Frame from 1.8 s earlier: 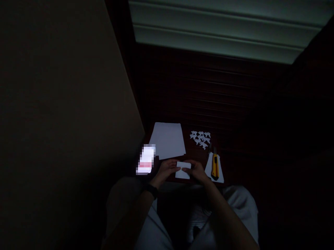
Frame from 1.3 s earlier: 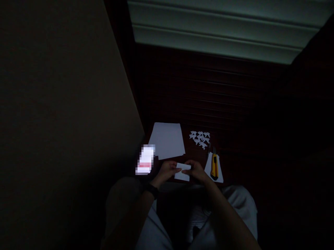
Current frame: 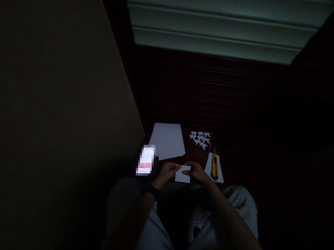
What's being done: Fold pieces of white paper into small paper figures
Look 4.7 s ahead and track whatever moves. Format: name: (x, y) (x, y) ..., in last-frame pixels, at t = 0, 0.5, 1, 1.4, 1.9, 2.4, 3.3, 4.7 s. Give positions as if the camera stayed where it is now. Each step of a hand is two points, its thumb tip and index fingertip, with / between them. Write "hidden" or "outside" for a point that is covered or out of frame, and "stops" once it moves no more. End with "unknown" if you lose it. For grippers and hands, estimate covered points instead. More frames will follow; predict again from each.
left hand: (180, 166)/(180, 170) (181, 168)/(180, 159) (179, 165)/(181, 165) (179, 165)/(181, 165) (179, 166)/(182, 167) (179, 165)/(180, 166) (180, 168)/(181, 165) (181, 172)/(181, 167)
right hand: (185, 173)/(184, 167) (185, 171)/(184, 162) (190, 161)/(188, 170) (191, 160)/(188, 170) (189, 162)/(187, 170) (188, 164)/(185, 172) (187, 165)/(186, 163) (186, 170)/(184, 167)

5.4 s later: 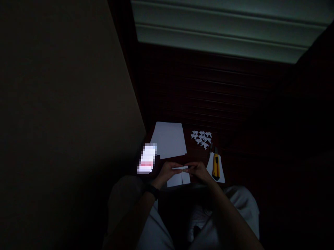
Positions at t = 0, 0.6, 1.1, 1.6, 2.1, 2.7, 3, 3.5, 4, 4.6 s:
left hand: (182, 171)/(183, 167) (183, 170)/(183, 167) (183, 170)/(183, 167) (184, 169)/(183, 168) (182, 165)/(182, 165) (182, 166)/(181, 169) (182, 165)/(181, 167) (181, 165)/(180, 167) (179, 164)/(179, 166) (179, 163)/(179, 165)
right hand: (187, 170)/(185, 165) (188, 166)/(186, 168) (187, 167)/(189, 172) stops

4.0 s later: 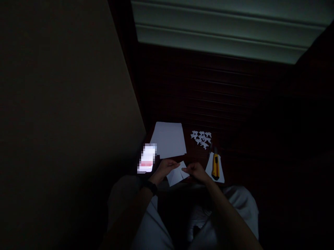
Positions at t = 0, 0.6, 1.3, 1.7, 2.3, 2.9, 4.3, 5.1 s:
small creased piece of white paper: (178, 174) (178, 173) (177, 183) (177, 182) (176, 178) (182, 178) (187, 177) (188, 177)
left hand: (179, 164)/(179, 166) (178, 163)/(179, 165) (182, 168)/(181, 172) (181, 166)/(180, 170) (178, 163)/(178, 166) (179, 164)/(180, 165) (161, 156)/(159, 152) (184, 164)/(185, 167)
right hand: (185, 169)/(188, 174) (186, 169)/(187, 174) (186, 172)/(185, 174) (187, 171)/(186, 172) (190, 168)/(188, 170) (186, 164)/(186, 168) (189, 162)/(190, 166) (190, 163)/(189, 166)

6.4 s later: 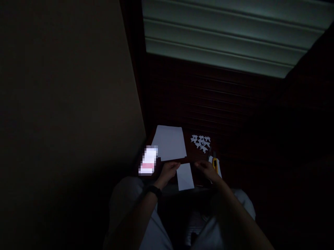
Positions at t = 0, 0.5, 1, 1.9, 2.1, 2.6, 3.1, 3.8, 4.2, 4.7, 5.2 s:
small creased piece of white paper: (185, 176) (190, 177) (193, 177) (190, 171) (188, 171) (186, 170) (186, 171) (185, 167) stops
right hand: (197, 165)/(195, 166) (191, 163)/(190, 167) (194, 163)/(193, 166) (194, 162)/(193, 166) (193, 163)/(191, 165) (195, 178)/(189, 170) (193, 183)/(186, 175) (191, 172)/(191, 178) (192, 175)/(190, 175) (192, 171)/(191, 171) (188, 165)/(190, 166)

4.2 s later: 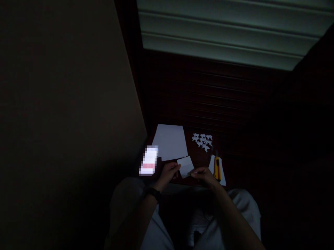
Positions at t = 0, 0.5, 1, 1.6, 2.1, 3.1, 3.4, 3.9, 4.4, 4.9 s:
small creased piece of white paper: (186, 167) (185, 165) (185, 167) (183, 167) (182, 168) (183, 176) (183, 172) stops
left hand: (180, 166)/(181, 169) (180, 165)/(181, 168) (182, 168)/(183, 171) (184, 171)/(184, 168) (184, 170)/(184, 169) (183, 169)/(182, 167) (180, 166)/(179, 165) stops
right hand: (193, 175)/(191, 174) (193, 171)/(192, 171) (189, 165)/(191, 166) (189, 165)/(189, 159) (189, 168)/(189, 160) (187, 171)/(185, 166) (190, 170)/(189, 162) (189, 170)/(188, 164) (191, 169)/(189, 163) (189, 172)/(190, 161)

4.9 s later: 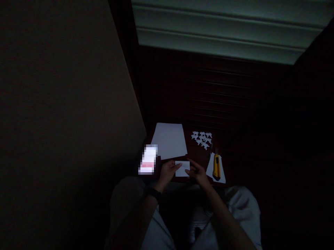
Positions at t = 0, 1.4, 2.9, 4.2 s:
right hand: (189, 170)/(189, 159) (189, 171)/(188, 162) (192, 167)/(188, 164) (186, 171)/(185, 166)

